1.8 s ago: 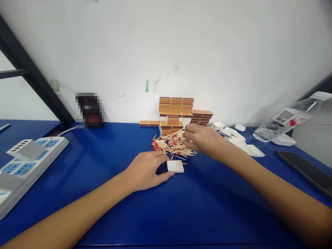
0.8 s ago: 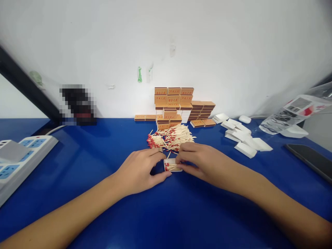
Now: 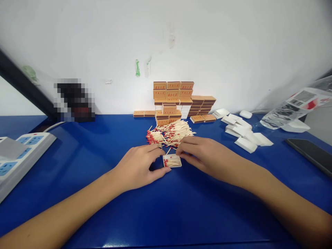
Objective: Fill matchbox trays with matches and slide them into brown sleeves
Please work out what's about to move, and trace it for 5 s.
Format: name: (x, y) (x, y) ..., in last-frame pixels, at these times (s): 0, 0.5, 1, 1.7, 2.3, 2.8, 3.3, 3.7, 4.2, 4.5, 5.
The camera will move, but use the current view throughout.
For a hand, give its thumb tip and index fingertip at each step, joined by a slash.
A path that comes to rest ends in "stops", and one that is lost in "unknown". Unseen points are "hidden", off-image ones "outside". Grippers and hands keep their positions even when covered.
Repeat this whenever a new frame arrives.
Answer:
white matchbox tray: (172, 161) (172, 161) (172, 162) (172, 162) (173, 163) (171, 164) (172, 165) (175, 170) (173, 169) (174, 167) (171, 163)
single red-tipped match: hidden hidden hidden hidden (177, 153) (174, 161) hidden hidden hidden hidden hidden
left hand: (169, 168)/(164, 159) (168, 169)/(164, 160) (168, 169)/(164, 160) (168, 170)/(164, 160) (169, 171)/(165, 161) (172, 175)/(160, 164) (171, 175)/(160, 168) (171, 179)/(164, 169) (170, 176)/(168, 160) (170, 175)/(167, 164) (168, 170)/(164, 160)
right hand: (182, 154)/(179, 159) (176, 161)/(175, 163) (179, 158)/(178, 161) (179, 155)/(179, 160) (181, 152)/(184, 155) (173, 154)/(180, 163) (176, 164)/(177, 166) (172, 153)/(169, 153) (173, 150)/(183, 158) (171, 158)/(176, 161) (171, 152)/(173, 155)

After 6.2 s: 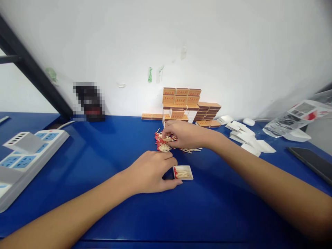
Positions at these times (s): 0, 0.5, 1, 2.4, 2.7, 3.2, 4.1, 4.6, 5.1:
white matchbox tray: (183, 172) (181, 167) (178, 165) (180, 164) (180, 166) (180, 166) (180, 164) (180, 166) (186, 178)
bunch of red-tipped matches: (168, 139) (175, 138) (180, 161) (180, 162) (179, 163) (180, 164) hidden hidden hidden
left hand: (180, 181)/(172, 171) (178, 176)/(172, 167) (177, 172)/(173, 162) (178, 172)/(171, 164) (177, 172)/(170, 167) (178, 172)/(170, 167) (178, 172)/(172, 163) (179, 173)/(172, 165) (184, 187)/(176, 175)
right hand: (169, 143)/(170, 144) (174, 140)/(179, 143) (181, 164)/(183, 166) (184, 162)/(187, 166) (177, 166)/(180, 169) (179, 168)/(180, 170) (188, 167)/(188, 172) (187, 166)/(188, 171) (178, 146)/(176, 147)

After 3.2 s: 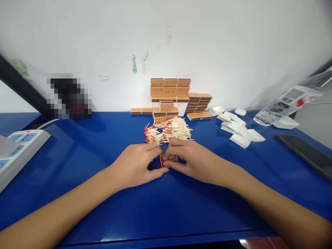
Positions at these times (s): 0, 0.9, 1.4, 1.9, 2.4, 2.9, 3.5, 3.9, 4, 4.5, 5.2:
white matchbox tray: (169, 161) (168, 160) (168, 161) (174, 173) (172, 169) (167, 158) (168, 158) (168, 159) (167, 158) (168, 158) (168, 161)
bunch of red-tipped matches: hidden hidden hidden (165, 140) (162, 136) (177, 143) (167, 156) (168, 156) (167, 156) (171, 156) (165, 157)
left hand: (166, 168)/(158, 163) (166, 168)/(160, 159) (167, 168)/(161, 160) (171, 183)/(165, 170) (169, 178)/(162, 167) (165, 166)/(156, 160) (165, 166)/(157, 159) stops
right hand: (167, 163)/(168, 165) (176, 162)/(176, 166) (175, 160)/(176, 165) (166, 141)/(164, 141) (161, 138)/(164, 141) (176, 144)/(178, 146) (175, 157)/(172, 156) (174, 155)/(173, 158) (176, 157)/(178, 159) (183, 156)/(187, 160) (168, 158)/(171, 160)

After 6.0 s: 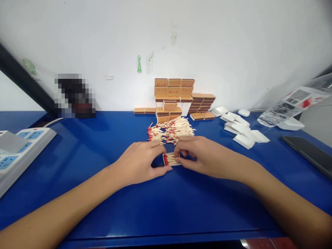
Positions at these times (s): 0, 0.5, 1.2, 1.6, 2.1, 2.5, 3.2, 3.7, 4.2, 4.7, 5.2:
white matchbox tray: (172, 160) (173, 160) (173, 160) (173, 160) (172, 160) (181, 177) (182, 178) (181, 174) (177, 168) (175, 164) (173, 159)
few red-tipped matches: hidden hidden hidden hidden hidden (158, 149) (161, 151) (172, 153) (175, 149) (175, 148) (178, 148)
left hand: (170, 167)/(162, 159) (170, 167)/(163, 159) (170, 167)/(165, 158) (170, 167)/(164, 158) (170, 167)/(162, 159) (177, 185)/(171, 172) (177, 188)/(171, 175) (176, 184)/(169, 172) (174, 176)/(167, 166) (172, 171)/(166, 161) (170, 166)/(164, 158)
right hand: (179, 159)/(181, 161) (178, 155)/(180, 159) (180, 154)/(184, 157) (178, 154)/(183, 157) (177, 158)/(181, 162) (175, 146)/(174, 148) (162, 151)/(167, 151) (172, 155)/(178, 157) (179, 152)/(184, 154) (180, 147)/(184, 151) (182, 147)/(186, 151)

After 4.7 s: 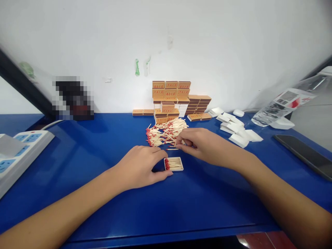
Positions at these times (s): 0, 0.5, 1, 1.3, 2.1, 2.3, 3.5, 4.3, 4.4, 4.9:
few red-tipped matches: (173, 149) (176, 148) (172, 155) hidden hidden hidden hidden hidden hidden hidden
few red-tipped matches: hidden hidden hidden hidden hidden (181, 141) (172, 155) (170, 159) hidden hidden
left hand: (171, 171)/(165, 162) (169, 166)/(162, 158) stops
right hand: (178, 147)/(182, 151) (180, 148)/(184, 151) (180, 155)/(181, 157) (178, 157)/(182, 160) (173, 158)/(177, 160) (182, 143)/(185, 146) (177, 155)/(183, 157) (179, 161)/(182, 164) (179, 160)/(181, 164) (177, 159)/(180, 162)

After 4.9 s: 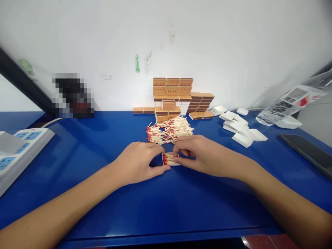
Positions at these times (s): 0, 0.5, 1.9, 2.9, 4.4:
right hand: (176, 158)/(180, 161) (175, 157)/(179, 160) (176, 156)/(180, 159) (179, 156)/(179, 160) (184, 167)/(175, 171)

